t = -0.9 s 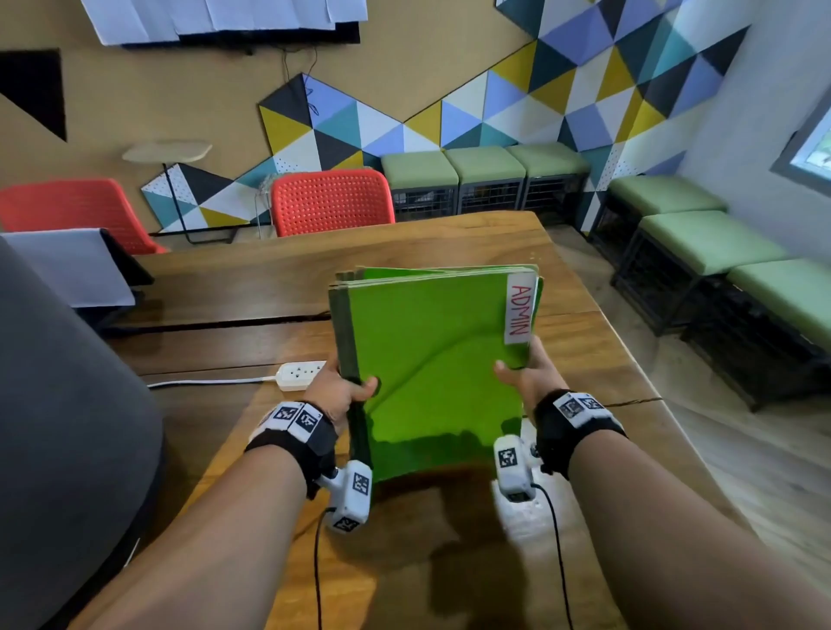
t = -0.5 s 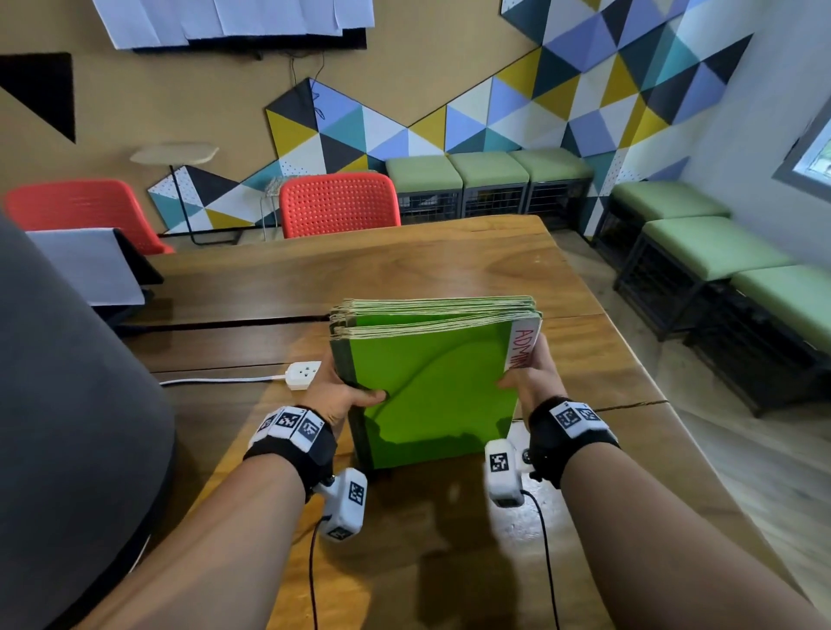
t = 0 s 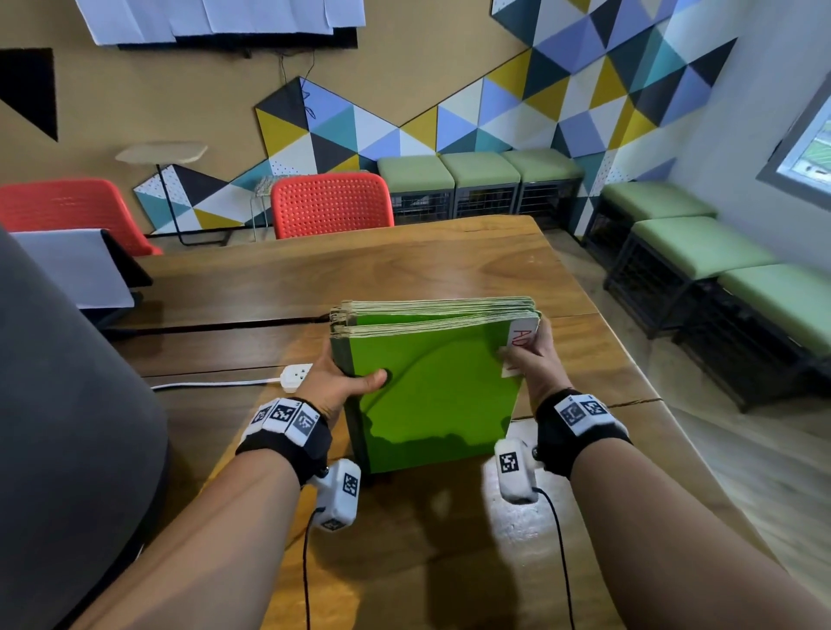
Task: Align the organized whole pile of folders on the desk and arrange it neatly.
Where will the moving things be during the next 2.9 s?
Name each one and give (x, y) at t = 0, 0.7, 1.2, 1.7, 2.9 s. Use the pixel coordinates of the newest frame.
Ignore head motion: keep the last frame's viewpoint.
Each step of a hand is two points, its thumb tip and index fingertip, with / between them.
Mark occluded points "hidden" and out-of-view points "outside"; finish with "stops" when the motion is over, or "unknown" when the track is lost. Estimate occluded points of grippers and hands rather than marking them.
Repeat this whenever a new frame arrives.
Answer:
stack of green folders: (434, 384) (431, 388) (429, 389) (429, 377) (615, 476)
left hand: (392, 383)/(358, 339) (341, 300)/(360, 298) (393, 395)/(354, 349) (381, 421)/(361, 390) (594, 487)/(544, 485)
right hand: (503, 354)/(515, 314) (504, 313)/(502, 303) (487, 377)/(508, 335) (493, 397)/(507, 379) (677, 471)/(680, 469)

